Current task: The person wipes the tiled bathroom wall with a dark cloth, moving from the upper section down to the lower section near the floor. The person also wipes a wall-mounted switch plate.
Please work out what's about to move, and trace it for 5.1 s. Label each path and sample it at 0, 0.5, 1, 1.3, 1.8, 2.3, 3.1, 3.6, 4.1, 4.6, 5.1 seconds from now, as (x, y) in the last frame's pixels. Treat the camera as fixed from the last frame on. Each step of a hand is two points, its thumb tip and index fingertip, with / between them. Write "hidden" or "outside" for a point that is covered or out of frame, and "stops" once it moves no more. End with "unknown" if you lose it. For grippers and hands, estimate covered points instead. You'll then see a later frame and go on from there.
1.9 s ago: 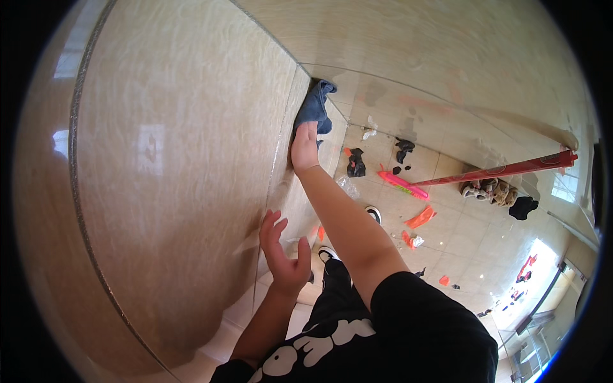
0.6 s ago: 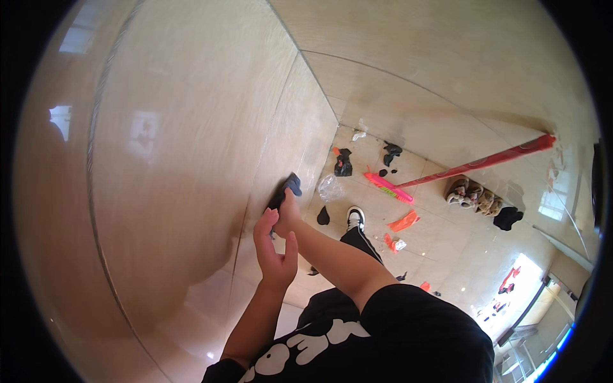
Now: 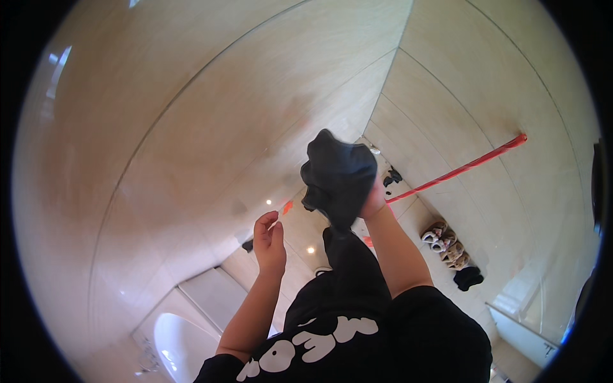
dark gray cleaning cloth: (338, 179) (323, 210) (337, 175) (299, 168) (292, 174) (288, 163) (306, 149) (316, 159) (326, 146) (333, 141) (343, 128)
left hand: (282, 224)/(276, 212) (300, 227)/(303, 223) (321, 203)/(316, 199) (291, 202)/(287, 198) (281, 203)/(276, 200) (281, 201)/(277, 198) (289, 198)/(286, 196) (294, 203)/(290, 200) (303, 189)/(299, 184) (306, 189)/(302, 184) unknown
right hand: (369, 162)/(340, 152) (345, 185)/(320, 185) (349, 159)/(333, 158) (295, 183)/(292, 171) (291, 186)/(284, 186) (287, 175)/(279, 176) (301, 160)/(296, 156) (316, 164)/(311, 158) (312, 151)/(321, 140) (327, 138)/(326, 135) (336, 131)/(339, 125)

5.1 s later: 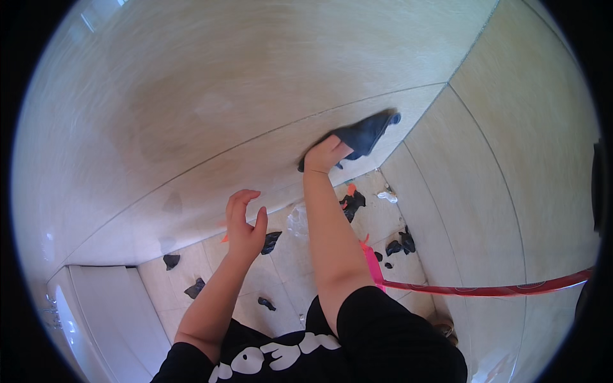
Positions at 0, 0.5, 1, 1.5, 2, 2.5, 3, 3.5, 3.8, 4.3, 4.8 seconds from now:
dark gray cleaning cloth: (356, 136) (357, 113) (378, 153) (413, 107) (390, 127) (235, 196) (169, 180) (241, 199) (148, 183) (223, 209) (135, 206)
right hand: (342, 134)/(351, 128) (335, 109)/(349, 105) (384, 142)/(376, 137) (394, 104)/(404, 98) (373, 121)/(369, 121) (231, 213)/(231, 208) (174, 200)/(162, 194) (243, 210)/(242, 208) (158, 202)/(144, 196) (219, 224)/(207, 221) (146, 219)/(131, 217)

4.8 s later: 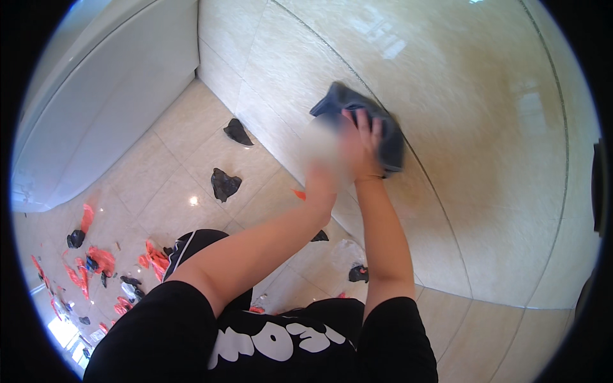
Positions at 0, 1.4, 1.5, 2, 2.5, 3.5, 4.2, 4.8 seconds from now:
dark gray cleaning cloth: (362, 123) (333, 136) (342, 100) (293, 121) (344, 130) (297, 63) (275, 25) (268, 59)
left hand: (333, 167)/(325, 165) (298, 141)/(296, 145) (298, 140)/(297, 144) (284, 137)/(285, 138) (318, 125)/(323, 119) (317, 77)/(307, 55) (296, 41)/(294, 25) (295, 68)/(283, 55)
right hand: (345, 136)/(345, 116) (316, 127)/(321, 115) (319, 99)/(322, 88) (287, 128)/(279, 112) (336, 142)/(321, 121) (305, 103)/(309, 77) (300, 98)/(300, 81) (291, 101)/(301, 80)

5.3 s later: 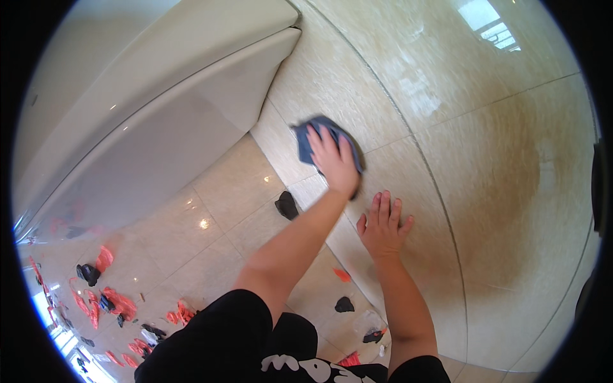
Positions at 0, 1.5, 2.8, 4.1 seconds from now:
dark gray cleaning cloth: (326, 148) (384, 296) outside hidden
red-handled broom with pink head: (351, 360) (351, 360) (351, 360) (459, 368)
left hand: (352, 142)/(332, 125) (394, 294)/(402, 286) outside unknown
right hand: (368, 216)/(379, 196) (404, 304)/(393, 294) outside outside

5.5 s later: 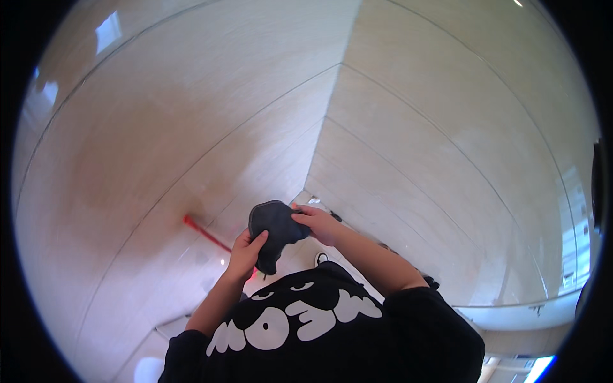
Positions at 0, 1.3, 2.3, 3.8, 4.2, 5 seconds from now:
dark gray cleaning cloth: (275, 231) (473, 160) (408, 87) (362, 64) (393, 57) (475, 81)
left hand: (265, 233)/(270, 229) (452, 161)/(463, 157) (394, 85)/(396, 79) (352, 76)/(351, 70) (360, 73)/(358, 67) (419, 98)/(422, 95)
right hand: (292, 217)/(287, 216) (449, 160)/(450, 150) (391, 85)/(392, 70) (347, 58)/(347, 47) (376, 57)/(379, 41) (454, 76)/(469, 63)

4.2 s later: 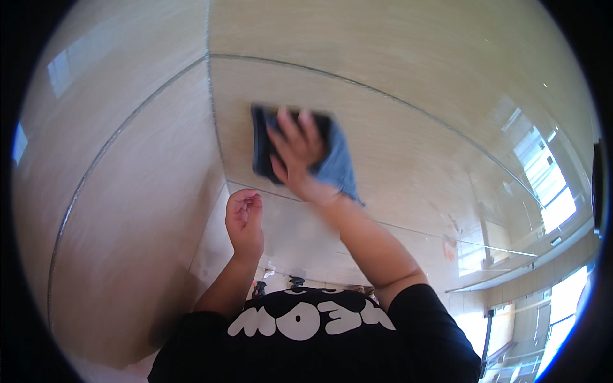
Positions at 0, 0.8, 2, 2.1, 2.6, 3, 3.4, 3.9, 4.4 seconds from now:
dark gray cleaning cloth: (304, 151) (447, 159) (430, 233) (431, 228) (472, 232) (481, 202) (480, 227) (507, 206) (472, 236)
left hand: (261, 202)/(256, 193) (361, 218)/(366, 217) (398, 238)/(405, 234) (400, 240)/(408, 235) (429, 255)/(437, 248) (426, 253)/(434, 245) (429, 249)/(437, 242) (423, 248)/(432, 238) (443, 256)/(452, 247)
right hand: (278, 160)/(274, 133) (412, 161)/(437, 133) (407, 225)/(422, 214) (406, 220)/(418, 207) (455, 227)/(470, 214) (463, 203)/(475, 185) (464, 220)/(486, 210) (492, 200)/(513, 184) (458, 233)/(481, 222)

